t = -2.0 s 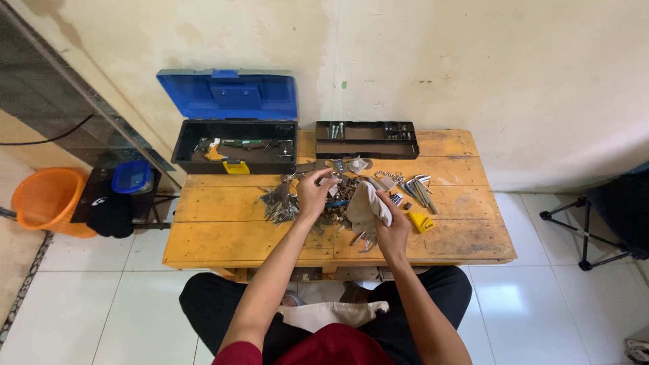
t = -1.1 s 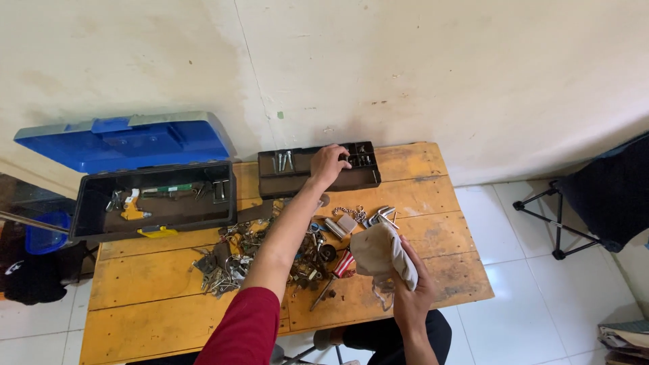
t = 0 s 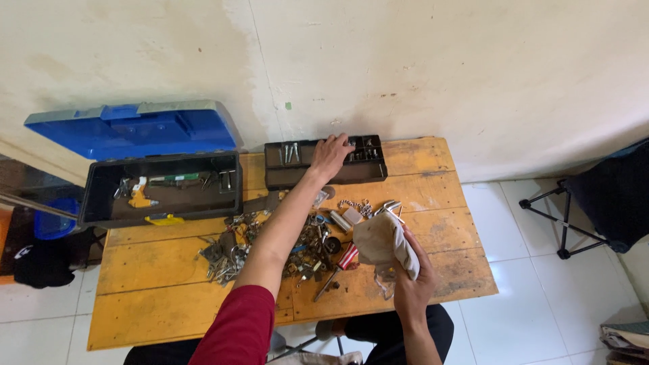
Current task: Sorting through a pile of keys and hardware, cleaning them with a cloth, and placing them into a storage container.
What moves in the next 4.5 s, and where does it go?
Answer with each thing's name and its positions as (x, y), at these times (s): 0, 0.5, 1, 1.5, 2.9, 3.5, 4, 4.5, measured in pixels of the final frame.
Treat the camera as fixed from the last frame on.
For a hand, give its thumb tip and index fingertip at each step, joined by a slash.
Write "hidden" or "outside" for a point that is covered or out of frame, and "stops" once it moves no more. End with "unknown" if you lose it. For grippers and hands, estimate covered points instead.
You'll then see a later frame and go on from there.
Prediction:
off-white cleaning cloth: (384, 243) (377, 236) (360, 241) (365, 233) (332, 265) (314, 247) (316, 257) (319, 258)
small metal screw: hidden hidden hidden hidden (269, 225) (299, 250) (291, 244) (289, 243)
left hand: (339, 156)/(353, 148) (311, 178)/(309, 181) (236, 260)/(239, 257) (275, 214)/(276, 213) (268, 230)/(269, 222) (300, 254)/(299, 245) (293, 246)/(291, 240) (289, 246)/(289, 238)
right hand: (391, 253)/(405, 232) (384, 246)/(404, 230) (383, 244)/(383, 234) (377, 245)/(387, 232) (330, 271)/(349, 247) (311, 257)/(320, 231) (325, 264)/(326, 242) (330, 266)/(328, 245)

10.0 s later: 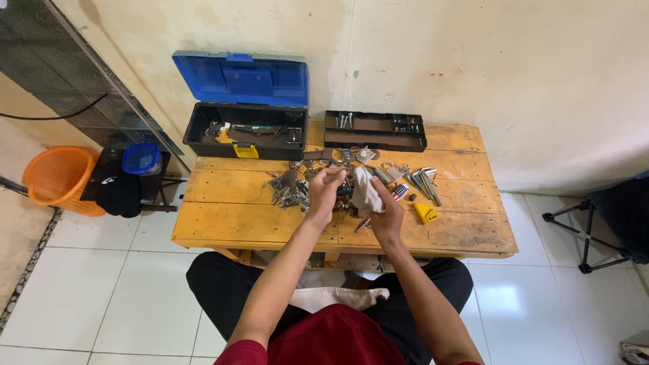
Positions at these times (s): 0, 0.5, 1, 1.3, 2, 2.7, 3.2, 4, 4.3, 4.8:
off-white cleaning cloth: (365, 192) (371, 192) (376, 192) (379, 191) (369, 182) (368, 184) (390, 187) (444, 193) stops
small metal screw: (344, 170) (340, 168) (335, 168) (333, 170) (348, 175) (351, 177) (342, 174) (404, 123) (403, 130) (400, 125)
left hand: (345, 170)/(345, 167) (342, 169)/(342, 169) (334, 167)/(335, 165) (332, 172)/(332, 159) (350, 176)/(346, 172) (355, 179)/(348, 169) (343, 176)/(341, 172) (405, 121)/(404, 123) (404, 129)/(403, 131) (401, 126)/(400, 124)
right hand: (370, 200)/(372, 178) (377, 200)/(378, 178) (382, 200)/(384, 179) (385, 200)/(388, 177) (371, 194)/(369, 172) (368, 195)/(368, 174) (395, 204)/(402, 176) (452, 198)/(466, 189) (460, 200)/(477, 192) (457, 198)/(473, 190)

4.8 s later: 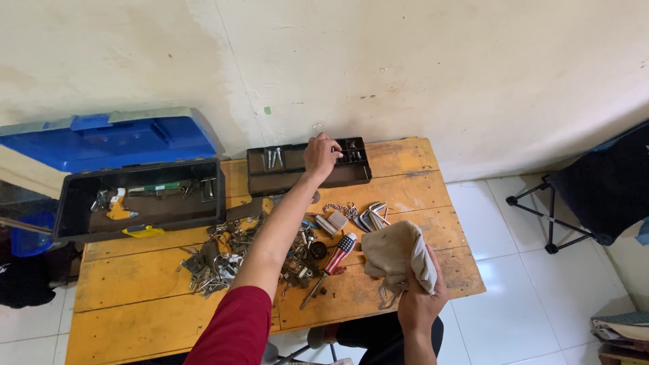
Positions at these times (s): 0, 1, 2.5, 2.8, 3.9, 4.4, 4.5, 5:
off-white cleaning cloth: (399, 257) (373, 276) (375, 233) (370, 235) (280, 285) (286, 286) (292, 281) (288, 280)
thin metal screw: hidden hidden hidden (277, 200) (261, 289) (270, 279) (269, 277) (272, 271)
left hand: (342, 154)/(340, 152) (220, 289)/(221, 285) (284, 214)/(284, 219) (275, 207)/(285, 197) (265, 290)/(260, 282) (274, 280)/(270, 274) (273, 281)/(269, 274) (274, 275)/(271, 269)
right hand: (409, 263)/(426, 247) (383, 276)/(398, 267) (380, 233)/(397, 214) (374, 236)/(392, 217) (293, 298)/(274, 281) (295, 295)/(280, 284) (298, 293)/(285, 278) (297, 289)/(283, 277)

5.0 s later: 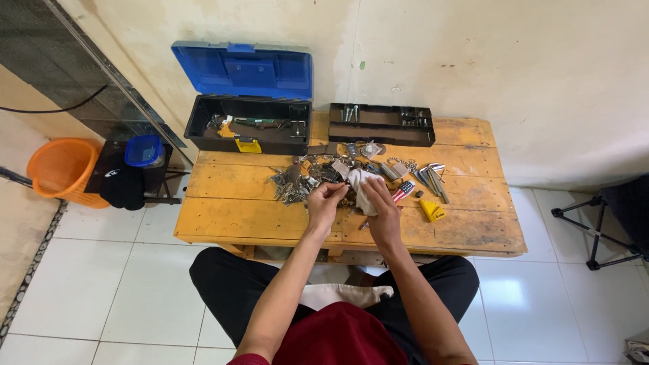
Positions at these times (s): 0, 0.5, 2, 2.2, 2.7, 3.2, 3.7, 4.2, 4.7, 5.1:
off-white cleaning cloth: (363, 189) (363, 185) (368, 177) (371, 177) (371, 177) (369, 176) (366, 179) (365, 183) (371, 184) (377, 183)
thin metal screw: (348, 185) (346, 179) (349, 168) (346, 169) (351, 170) (351, 171) (347, 172) (348, 174) (350, 172) (340, 171)
left hand: (350, 187)/(346, 183) (345, 181)/(343, 175) (350, 168)/(348, 167) (348, 168)/(346, 167) (352, 168)/(350, 170) (354, 171)/(352, 167) (351, 173)/(349, 167) (349, 175)/(348, 171) (347, 172)/(346, 169) (337, 171)/(337, 168)
right hand: (366, 201)/(361, 182) (367, 199)/(362, 177) (374, 191)/(366, 168) (378, 193)/(371, 166) (378, 193)/(370, 168) (378, 194)/(369, 167) (374, 195)/(366, 170) (373, 199)/(366, 172) (374, 201)/(371, 176) (381, 198)/(377, 174)

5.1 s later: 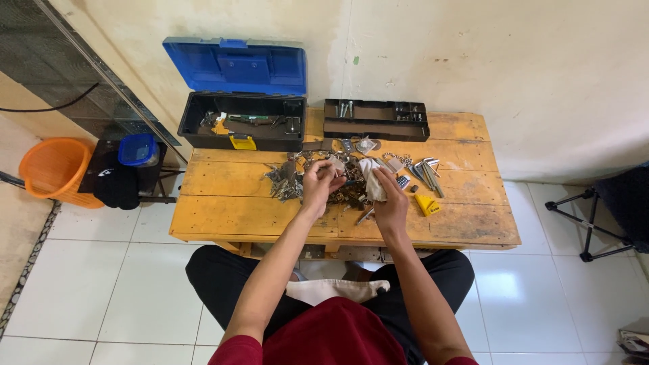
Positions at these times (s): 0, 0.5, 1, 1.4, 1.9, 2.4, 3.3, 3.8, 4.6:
off-white cleaning cloth: (372, 177) (366, 174) (362, 171) (363, 163) (364, 164) (362, 166) (364, 171) (362, 172) (362, 181)
left hand: (333, 166)/(332, 163) (349, 173)/(347, 167) (353, 172)/(350, 168) (346, 170)/(346, 164) (344, 167)/(346, 163) (340, 165)/(341, 160) (345, 167)/(343, 165) (345, 166)/(344, 166) (344, 165)/(341, 160)
right hand: (377, 192)/(373, 169) (372, 191)/(367, 166) (371, 187)/(362, 164) (369, 179)/(363, 158) (369, 178)/(363, 157) (365, 179)/(362, 160) (369, 184)/(364, 164) (366, 185)/(361, 165) (365, 192)/(363, 170)

